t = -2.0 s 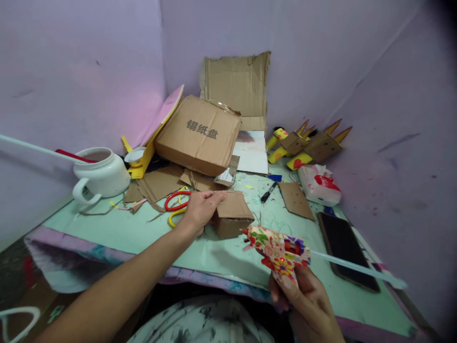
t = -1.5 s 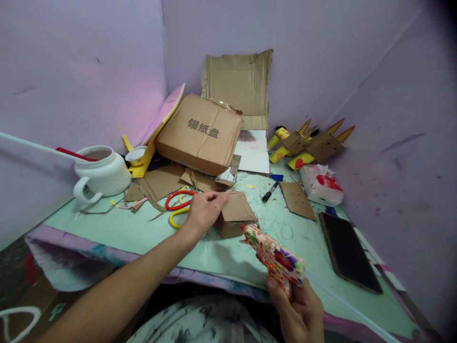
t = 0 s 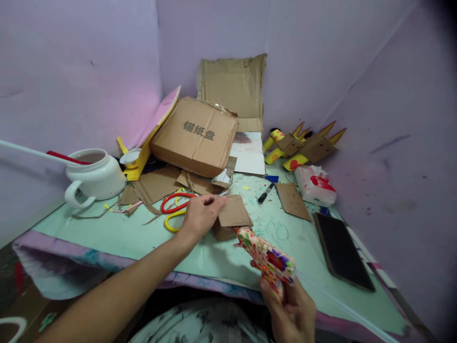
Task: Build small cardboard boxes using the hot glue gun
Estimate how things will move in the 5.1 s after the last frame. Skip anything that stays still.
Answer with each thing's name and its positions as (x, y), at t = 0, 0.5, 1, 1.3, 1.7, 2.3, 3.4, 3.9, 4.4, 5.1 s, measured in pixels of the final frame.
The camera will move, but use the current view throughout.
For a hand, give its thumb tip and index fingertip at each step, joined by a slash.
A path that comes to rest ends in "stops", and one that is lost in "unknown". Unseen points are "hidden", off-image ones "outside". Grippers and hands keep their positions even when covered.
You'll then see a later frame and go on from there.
small brown cardboard box: (231, 216) (232, 217) (239, 217) (243, 220) (243, 224) (243, 230) (248, 234) stops
floral-patterned hot glue gun: (266, 257) (275, 258) (267, 202) (265, 209) stops
left hand: (226, 198)/(224, 209) (226, 198)/(224, 208) (234, 202)/(231, 202) (238, 205)/(234, 203) (240, 207)/(238, 210) (242, 212)/(239, 212) (241, 231)/(248, 220) stops
right hand: (261, 279)/(258, 265) (267, 279)/(264, 267) (270, 208)/(268, 212) (267, 217)/(261, 203) (248, 233)/(241, 210) (242, 244)/(241, 215) (242, 259)/(250, 201) stops

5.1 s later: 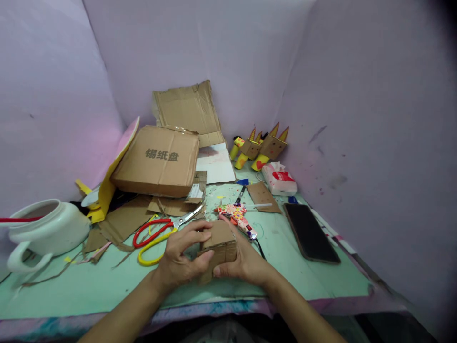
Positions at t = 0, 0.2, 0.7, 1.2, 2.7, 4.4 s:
left hand: (208, 248)/(212, 237) (209, 250)/(212, 238) (210, 252)/(210, 233) (213, 253)/(218, 235) (213, 253)/(219, 236) (209, 233)/(212, 222)
right hand: (213, 278)/(219, 214) (214, 279)/(220, 213) (214, 276)/(220, 214) (218, 269)/(221, 213) (216, 275)/(223, 212) unknown

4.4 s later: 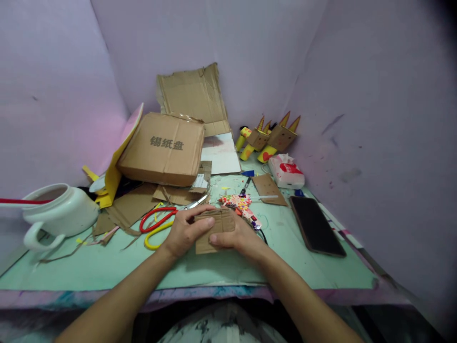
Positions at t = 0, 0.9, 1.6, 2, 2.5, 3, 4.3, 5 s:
small brown cardboard box: (215, 231) (211, 227) (214, 239) (214, 241) (216, 242) (217, 242) (218, 237) (219, 237)
left hand: (214, 221)/(217, 210) (211, 216)/(217, 213) (214, 228)/(218, 217) (212, 232)/(219, 220) (212, 234)/(221, 222) (213, 231)/(223, 221) (214, 234)/(229, 224) (216, 235)/(227, 219)

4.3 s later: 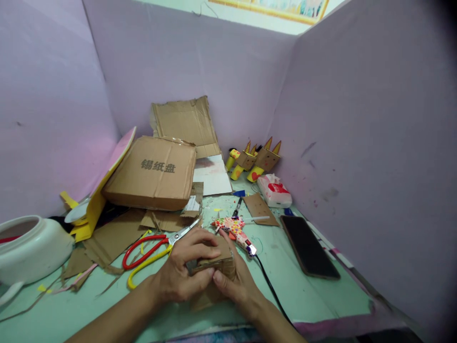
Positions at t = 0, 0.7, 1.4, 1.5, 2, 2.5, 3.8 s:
small brown cardboard box: (214, 271) (214, 270) (203, 262) (202, 259) (212, 263) (193, 248) (196, 259)
floral-patterned hot glue gun: (234, 230) (234, 230) (234, 230) (234, 230) (234, 230) (231, 227) (259, 264)
left hand: (210, 268)/(225, 256) (212, 270)/(222, 249) (198, 256)/(208, 224) (197, 251)/(205, 223) (212, 253)/(209, 239) (186, 234)/(185, 223) (186, 249)/(192, 232)
right hand: (215, 275)/(221, 228) (216, 272)/(218, 229) (220, 227)/(204, 243) (225, 234)/(216, 233) (226, 246)/(228, 244) (234, 231)/(244, 244) (254, 282)/(241, 268)

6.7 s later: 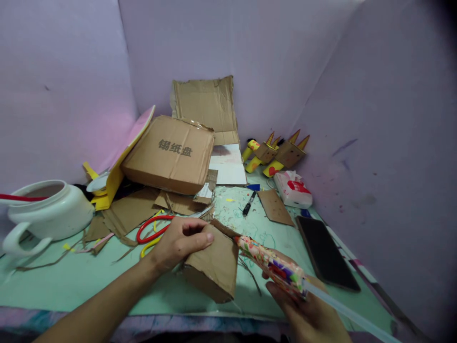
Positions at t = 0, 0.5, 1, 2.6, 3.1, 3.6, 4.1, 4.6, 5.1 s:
small brown cardboard box: (213, 261) (213, 261) (210, 267) (212, 267) (214, 266) (212, 265) (214, 265) (215, 260) (211, 240)
floral-patterned hot glue gun: hidden hidden (272, 258) hidden hidden (270, 253) (276, 257) (286, 258) (282, 231)
left hand: (214, 236)/(216, 239) (213, 241)/(212, 243) (212, 244)/(203, 252) (214, 250)/(208, 256) (215, 248)/(213, 250) (215, 247)/(211, 251) (215, 247)/(212, 249) (214, 242)/(213, 240) (206, 225)/(210, 220)

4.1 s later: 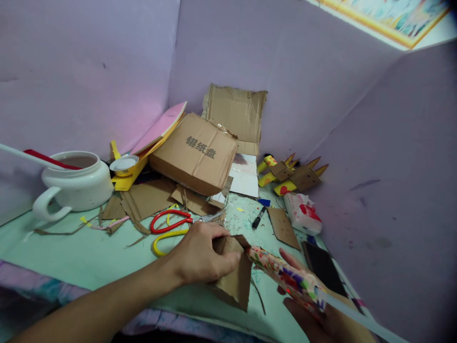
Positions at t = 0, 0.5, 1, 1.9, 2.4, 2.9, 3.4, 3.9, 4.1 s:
small brown cardboard box: (232, 272) (233, 267) (232, 246) (243, 248) (242, 256) (238, 258) (236, 258) (242, 261) (239, 260)
floral-patterned hot glue gun: (289, 277) (299, 281) (297, 252) (263, 231) stops
left hand: (235, 254)/(230, 255) (235, 249)/(231, 246) (232, 230)/(231, 225) (234, 243)/(233, 227) (221, 252)/(235, 250) (219, 285)/(238, 283) (225, 288)/(248, 281) (227, 292)/(256, 288) (227, 291)/(253, 286)
right hand: (284, 290)/(275, 251) (293, 300)/(281, 266) (296, 270)/(288, 265) (255, 259)/(265, 220) (245, 287)/(257, 259) (251, 280)/(252, 277) (238, 291)/(249, 238) (251, 297)/(252, 246) (250, 311)/(261, 236)

